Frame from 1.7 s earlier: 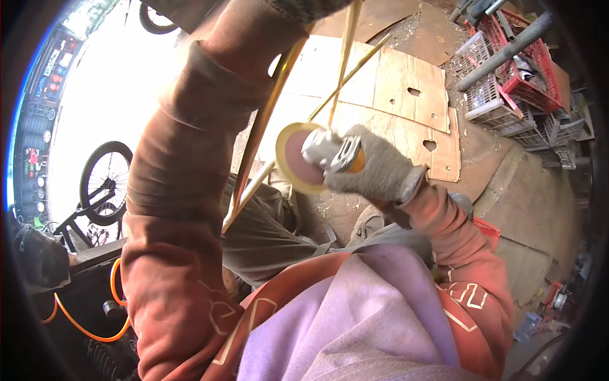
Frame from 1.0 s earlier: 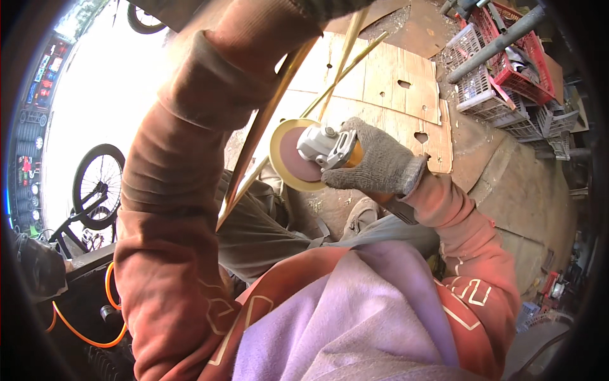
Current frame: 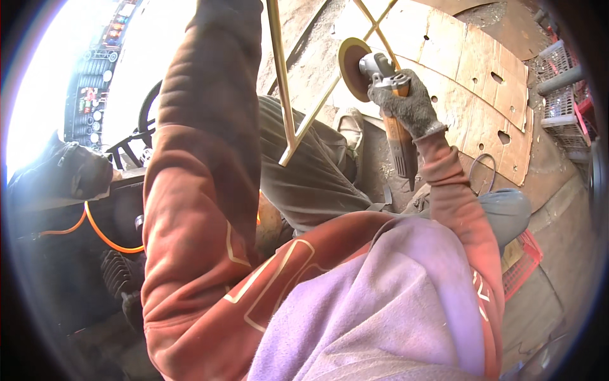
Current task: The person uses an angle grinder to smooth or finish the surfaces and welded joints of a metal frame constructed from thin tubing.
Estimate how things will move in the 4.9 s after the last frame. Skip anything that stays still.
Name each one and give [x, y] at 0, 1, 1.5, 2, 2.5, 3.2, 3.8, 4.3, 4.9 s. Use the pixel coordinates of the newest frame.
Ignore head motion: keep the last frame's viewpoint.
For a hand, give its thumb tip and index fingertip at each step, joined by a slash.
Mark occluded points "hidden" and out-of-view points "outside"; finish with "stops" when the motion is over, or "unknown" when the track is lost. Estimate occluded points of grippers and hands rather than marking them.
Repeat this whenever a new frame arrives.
orange angle grinder with sanding disc: [388, 90] [366, 94] [365, 85] [367, 89] [369, 84] [337, 152] [349, 142] [364, 154] [383, 129]
gold metal tube frame: [324, 95] [338, 43] [339, 40] [345, 34] [336, 44] [326, 49] [349, 46] [351, 51] [356, 60]
right hand: [371, 103]/[380, 87] [350, 107]/[356, 96] [354, 93]/[359, 85] [357, 91]/[362, 83] [362, 77]/[365, 73] [336, 160]/[338, 133] [344, 162]/[352, 125] [360, 172]/[368, 136] [381, 160]/[385, 113]

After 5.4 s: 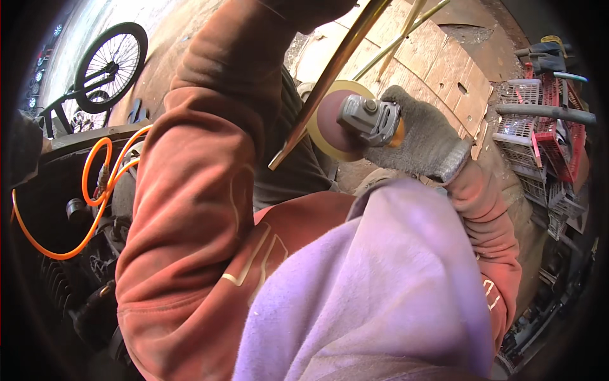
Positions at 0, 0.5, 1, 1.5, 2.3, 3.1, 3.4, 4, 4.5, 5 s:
orange angle grinder with sanding disc: [376, 122] [396, 101] [420, 78] [412, 74] [415, 107] [445, 125] [463, 126] [451, 127] [444, 115] [457, 97]
gold metal tube frame: [400, 39] [410, 35] [420, 32] [424, 31] [431, 69] [402, 3] [430, 15] [443, 81] [437, 70] [458, 44]
right hand: [370, 152]/[389, 110] [386, 135]/[404, 96] [405, 99]/[416, 84] [395, 96]/[406, 77] [418, 117]/[417, 100] [468, 112]/[459, 99] [487, 120]/[469, 108] [462, 112]/[460, 104] [428, 125]/[445, 108] [439, 107]/[457, 93]

